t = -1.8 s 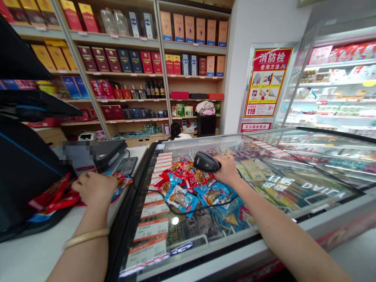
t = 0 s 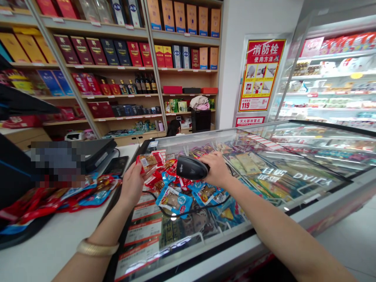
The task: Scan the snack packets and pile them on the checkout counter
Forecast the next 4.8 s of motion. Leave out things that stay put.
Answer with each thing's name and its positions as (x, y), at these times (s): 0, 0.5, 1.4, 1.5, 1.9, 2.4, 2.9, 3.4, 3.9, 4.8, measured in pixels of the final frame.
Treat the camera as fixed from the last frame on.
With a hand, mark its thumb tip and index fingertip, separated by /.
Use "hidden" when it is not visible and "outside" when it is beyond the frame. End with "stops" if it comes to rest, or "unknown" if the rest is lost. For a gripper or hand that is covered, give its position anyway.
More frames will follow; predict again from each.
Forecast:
black barcode scanner: (192, 168) (188, 172) (203, 154) (203, 155) (202, 157) (200, 159) (197, 163) (194, 164) (193, 164) (200, 156)
red snack packet: (150, 163) (159, 165) (179, 177) (179, 177) (179, 177) (179, 177) (179, 177) (179, 177) (179, 177) hidden
pale blue snack packet: hidden hidden (77, 190) (80, 185) (89, 173) (100, 158) (153, 162) (153, 160) (160, 161) (161, 206)
left hand: (143, 160)/(147, 160) (155, 166)/(159, 166) (138, 167)/(137, 159) (113, 171)/(105, 166) (106, 180)/(92, 180) (90, 166)/(91, 158) (143, 165)/(147, 158) (144, 161)/(147, 158) (150, 164)/(154, 161) (141, 166)/(139, 158)
right hand: (197, 174)/(194, 166) (195, 178)/(191, 170) (207, 161)/(207, 155) (207, 162)/(205, 156) (206, 164)/(205, 158) (205, 165)/(203, 159) (202, 168)/(200, 162) (200, 171)/(197, 164) (199, 172)/(196, 165) (201, 164)/(203, 159)

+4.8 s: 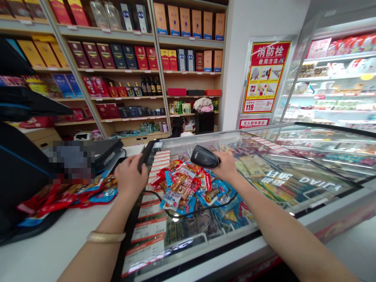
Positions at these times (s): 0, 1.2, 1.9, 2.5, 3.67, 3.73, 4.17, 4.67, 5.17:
black barcode scanner: (204, 157) (203, 160) (202, 161) (194, 175) (208, 159) (208, 159) (206, 160) (206, 160) (207, 157)
blue snack packet: (105, 195) (147, 190) (143, 165) (155, 171) (190, 167) stops
red snack packet: hidden hidden hidden hidden (113, 182) (113, 182) (115, 173) (116, 165) (139, 162)
left hand: (147, 166)/(145, 158) (153, 179)/(150, 171) (141, 161)/(149, 159) (152, 168)/(160, 162) (170, 157)/(171, 152) (170, 158)/(170, 152) (124, 172)/(116, 171) (115, 169)/(119, 165) (139, 164)/(140, 156)
right hand: (205, 165)/(207, 160) (206, 167)/(206, 162) (205, 168)/(205, 161) (200, 180)/(197, 172) (211, 166)/(211, 160) stops

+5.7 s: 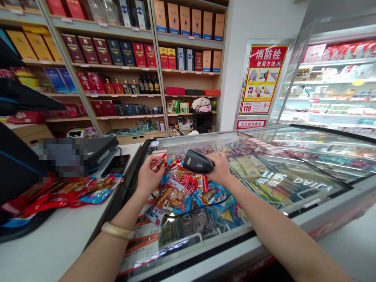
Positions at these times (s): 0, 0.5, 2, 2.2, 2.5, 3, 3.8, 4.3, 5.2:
black barcode scanner: (198, 163) (192, 168) (202, 159) (202, 158) (199, 161) (191, 170) (199, 160) (200, 159) (197, 164)
red snack packet: (159, 162) (168, 165) (171, 168) (171, 168) (171, 168) hidden hidden hidden hidden
red snack packet: (100, 185) (100, 185) hidden (110, 160) (143, 163) (156, 165) (174, 164) (172, 168) hidden
blue snack packet: (98, 195) (98, 195) (98, 195) (98, 195) (98, 195) (98, 195) (98, 195) (121, 180) (152, 160)
left hand: (166, 164)/(159, 162) (171, 167)/(166, 165) (115, 165)/(104, 173) (108, 156)/(113, 156) (129, 151)/(144, 152) (150, 153)/(161, 151) (171, 167)/(173, 155) unknown
right hand: (200, 170)/(200, 162) (196, 176)/(194, 168) (203, 166)/(204, 161) (203, 166)/(204, 161) (201, 169)/(201, 164) (195, 177)/(192, 168) (202, 168)/(202, 162) (203, 167)/(204, 161) (199, 171)/(199, 164)

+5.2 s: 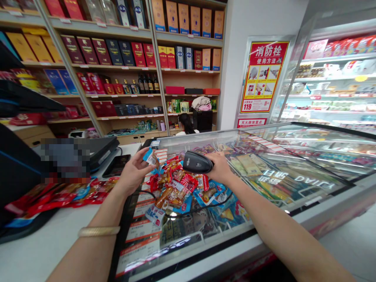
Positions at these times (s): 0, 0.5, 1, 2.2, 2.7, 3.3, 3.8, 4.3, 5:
black barcode scanner: (197, 163) (193, 167) (194, 167) (203, 157) (202, 157) (196, 164) (196, 162) (203, 155) (201, 158)
blue snack packet: (152, 160) (163, 171) (163, 168) (173, 168) stops
red snack packet: (106, 186) (106, 186) (106, 186) hidden (128, 163) (160, 160) (163, 159) (180, 165) (179, 162)
red snack packet: hidden hidden hidden hidden hidden (98, 186) (98, 186) (98, 186) (109, 180)
left hand: (157, 165)/(151, 148) (166, 167)/(168, 165) (168, 166)/(168, 162) unknown
right hand: (200, 170)/(199, 163) (199, 173)/(195, 166) (199, 172)/(196, 165) (204, 165)/(205, 158) (204, 165)/(204, 158) (199, 170)/(198, 164) (199, 170)/(198, 163) (203, 165)/(205, 158) (202, 164)/(203, 159)

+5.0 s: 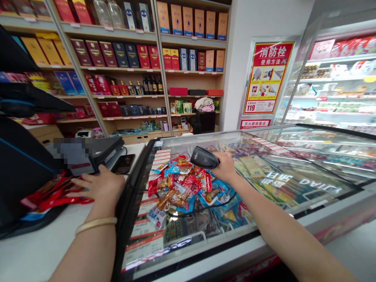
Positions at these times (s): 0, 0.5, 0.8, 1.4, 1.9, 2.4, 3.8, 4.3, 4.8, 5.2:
black barcode scanner: (204, 158) (203, 159) (203, 159) (195, 172) (190, 181) (202, 161) stops
red snack packet: (116, 179) (122, 175) (129, 161) (161, 165) (163, 175) (167, 163) (180, 161) stops
red snack packet: hidden hidden hidden hidden hidden hidden hidden (97, 182) (83, 169) (151, 153)
bunch of red and blue snack packets: (53, 196) (53, 196) (53, 196) (53, 196) (53, 196) (53, 196) hidden (111, 180) (108, 186) (108, 186)
left hand: (122, 169)/(112, 171) (126, 172)/(118, 174) (119, 152)/(126, 151) (155, 153)/(165, 153) (165, 161)/(170, 165) (166, 149)/(167, 149) unknown
right hand: (205, 165)/(206, 160) (205, 166)/(206, 162) (205, 167)/(206, 161) (201, 175)/(197, 169) (201, 178)/(194, 174) (206, 165)/(204, 160) stops

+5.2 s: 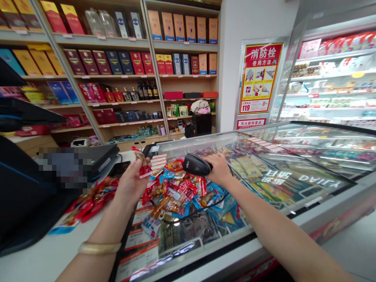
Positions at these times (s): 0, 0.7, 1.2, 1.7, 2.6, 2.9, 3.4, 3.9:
black barcode scanner: (197, 165) (190, 175) (188, 179) (201, 162) (198, 166) (198, 166) (193, 171) (190, 171)
red snack packet: (142, 161) (155, 174) (161, 176) (176, 163) (172, 167) (172, 167) (172, 167) hidden
red snack packet: hidden hidden hidden hidden hidden (93, 166) (146, 163) (157, 165)
left hand: (142, 162)/(142, 160) (164, 180)/(164, 172) (167, 183)/(169, 174) (173, 165)/(177, 157) (113, 177)/(108, 176) (83, 169)/(88, 169) (137, 160)/(140, 159) (149, 160)/(153, 158)
right hand: (201, 170)/(200, 164) (197, 174)/(194, 171) (197, 176)/(192, 172) (204, 167)/(203, 162) (202, 170)/(200, 166) (202, 171)/(201, 165) (195, 177)/(193, 169) (194, 179)/(191, 170)

